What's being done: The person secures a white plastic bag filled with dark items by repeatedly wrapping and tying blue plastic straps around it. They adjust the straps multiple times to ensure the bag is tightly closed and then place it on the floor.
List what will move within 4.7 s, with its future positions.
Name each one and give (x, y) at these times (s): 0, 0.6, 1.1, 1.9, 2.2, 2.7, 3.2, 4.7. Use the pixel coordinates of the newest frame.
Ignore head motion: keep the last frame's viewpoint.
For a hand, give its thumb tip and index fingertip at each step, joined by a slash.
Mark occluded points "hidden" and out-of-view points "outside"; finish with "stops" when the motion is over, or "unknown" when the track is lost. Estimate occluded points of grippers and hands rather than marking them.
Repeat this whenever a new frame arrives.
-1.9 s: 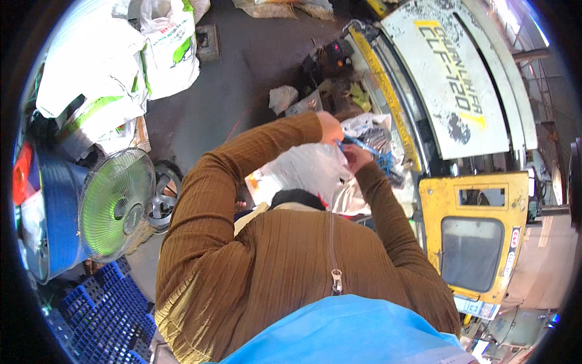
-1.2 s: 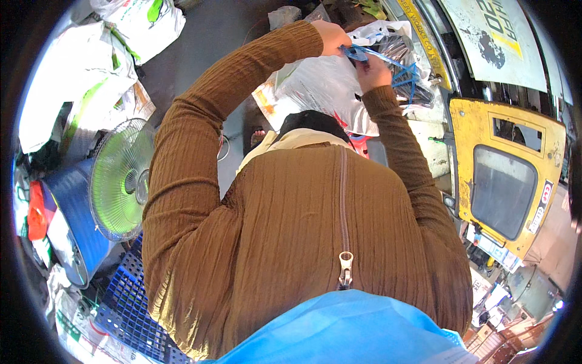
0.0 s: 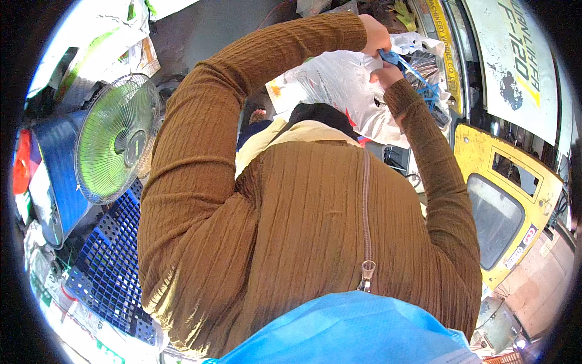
white plastic sack filled with dark items: (368, 86) (363, 86) (370, 83) (380, 81) (380, 83) (381, 83) (371, 84) (370, 86)
blue plastic strap: (414, 75) (408, 78) (420, 84) (419, 80) (421, 80) (430, 80) (422, 76) (409, 79)
left hand: (374, 57)/(382, 52) (350, 68)/(355, 60) (355, 67)/(352, 60) (370, 53)/(361, 53) (369, 61)/(362, 56) (403, 44)/(392, 46) (387, 43)/(373, 47) (375, 62)/(372, 53)
right hand: (368, 78)/(367, 66) (363, 74)/(364, 76) (378, 71)/(379, 67) (360, 89)/(363, 92) (382, 76)/(385, 69) (473, 132)/(474, 127) (371, 65)/(371, 63) (363, 76)/(367, 69)

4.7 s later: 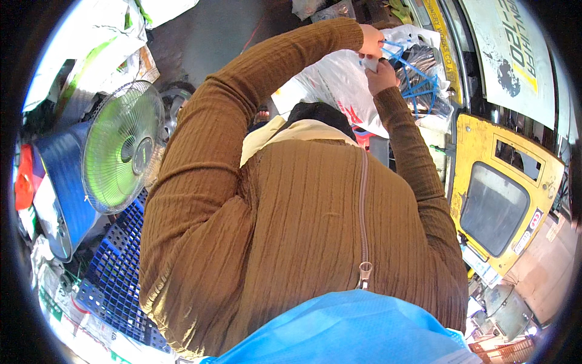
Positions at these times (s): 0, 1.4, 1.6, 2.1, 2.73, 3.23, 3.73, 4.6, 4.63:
white plastic sack filled with dark items: (373, 82) (405, 82) (404, 84) (413, 81) (422, 82) (423, 75) (438, 83) (434, 91) (434, 88)
blue plastic strap: (411, 73) (447, 81) (428, 84) (427, 85) (435, 84) (437, 78) (439, 85) (433, 82) (433, 81)
left hand: (377, 59)/(374, 50) (380, 56)/(384, 60) (372, 37)/(377, 47) (406, 30)/(409, 38) (426, 42)/(427, 50) (429, 43)/(429, 51) (433, 35)/(432, 42) (442, 64)/(434, 64) (443, 62)/(435, 62)
right hand: (365, 72)/(369, 65) (409, 24)/(402, 37) (446, 36)/(436, 30) (430, 72)/(431, 60) (429, 73)/(432, 59) (429, 75)/(431, 59) (443, 77)/(438, 69) (424, 141)/(423, 142) (425, 140)/(424, 141)

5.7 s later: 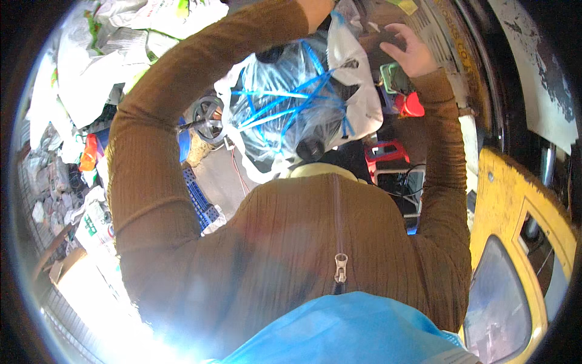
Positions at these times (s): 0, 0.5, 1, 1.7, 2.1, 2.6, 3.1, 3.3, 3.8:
white plastic sack filled with dark items: (300, 100) (313, 88) (322, 84) (316, 92) (308, 95) (307, 100) (272, 110) (271, 109) (303, 99)
blue plastic strap: (291, 98) (291, 96) (300, 96) (291, 99) (290, 85) (287, 97) (268, 105) (272, 103) (303, 94)
small cutter: (376, 29) (339, 3) (316, 8) (368, 6) (425, 182) hidden hidden hidden hidden
left hand: (314, 18)/(312, 12) (309, 23)/(312, 16) (306, 22)/(312, 17) (299, 18)/(312, 11) (301, 5)/(311, 1) outside outside outside (335, 20)/(347, 3)
right hand: (384, 43)/(387, 27) (350, 4)/outside (333, 5)/(331, 3) (377, 17)/(371, 7) (441, 180)/(442, 181) (464, 180)/(462, 176) (257, 23)/(256, 24) (272, 10)/(268, 11) (336, 13)/(341, 12)

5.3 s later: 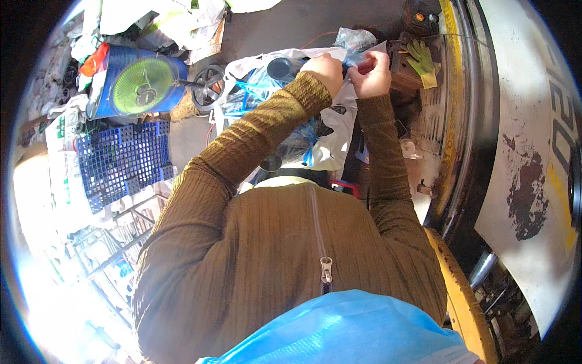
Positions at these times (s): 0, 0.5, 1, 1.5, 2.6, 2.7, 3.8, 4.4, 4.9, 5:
blue plastic strap: (305, 127) (304, 125) (290, 118) (283, 112) (285, 120) (284, 120) (284, 120) (283, 120) (279, 120) (278, 120)
left hand: (334, 76)/(330, 73) (344, 63)/(332, 62) (334, 56)/(326, 53) (336, 63)/(333, 51) (342, 60)/(345, 56) (342, 60)/(346, 57) (349, 64)/(353, 58) (349, 62)/(350, 55) (314, 65)/(320, 62) (314, 66)/(320, 64)
right hand: (351, 66)/(367, 54) (348, 61)/(357, 56) (345, 62)/(341, 59) (339, 63)/(338, 60) (349, 79)/(337, 71) (351, 76)/(338, 69) (355, 74)/(347, 71) (353, 72)/(346, 69) (345, 70)/(342, 67) (345, 67)/(341, 65)

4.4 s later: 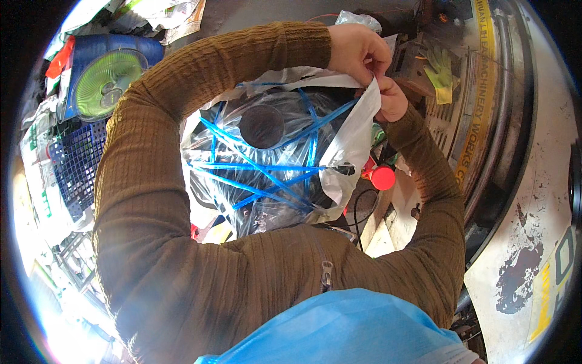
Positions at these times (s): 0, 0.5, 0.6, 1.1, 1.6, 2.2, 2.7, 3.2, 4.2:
white plastic sack filled with dark items: (280, 153) (274, 148) (274, 150) (275, 147) (277, 142) (280, 146) (268, 152) (259, 159) (258, 161)
blue plastic strap: (268, 167) (262, 163) (261, 162) (265, 152) (272, 145) (287, 154) (287, 164) (276, 166) (280, 168)
left hand: (367, 87)/(371, 76) (318, 93)/(327, 91) (317, 94)/(328, 93) (357, 84)/(359, 76) (377, 78)/(375, 69) (298, 148)/(318, 118) (304, 130)/(312, 121) (287, 143)/(297, 92) (295, 142)/(299, 101)
right hand: (370, 101)/(361, 95) (359, 95)/(354, 89) (359, 91)/(353, 86) (366, 88)/(367, 80) (377, 89)/(382, 87) (389, 92)/(378, 94) (376, 91)/(372, 99) (365, 101)/(358, 114) (367, 117)/(358, 131)

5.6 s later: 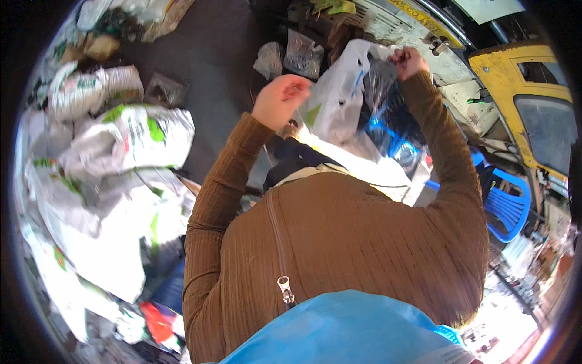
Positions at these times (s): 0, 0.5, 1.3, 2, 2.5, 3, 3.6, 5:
white plastic sack filled with dark items: (368, 114) (380, 82) (388, 93) (396, 85) (389, 90) (386, 84) (386, 90) (385, 90)
blue plastic strap: (391, 136) (391, 105) (409, 102) (416, 95) (409, 104) (413, 99) (417, 116) (406, 104)
left hand: (304, 96)/(304, 87) (391, 49)/(396, 51) (383, 76)/(386, 80) (386, 78)/(388, 84) (380, 73)/(383, 80) (374, 71)/(378, 78) (381, 66)/(387, 65) (382, 72)/(375, 71)
right hand: (404, 46)/(402, 51) (389, 50)/(386, 55) (363, 47)/(367, 51) (350, 33)/(354, 34) (352, 28)/(356, 31) (361, 42)/(362, 48) (389, 92)/(389, 98) (366, 55)/(372, 63)

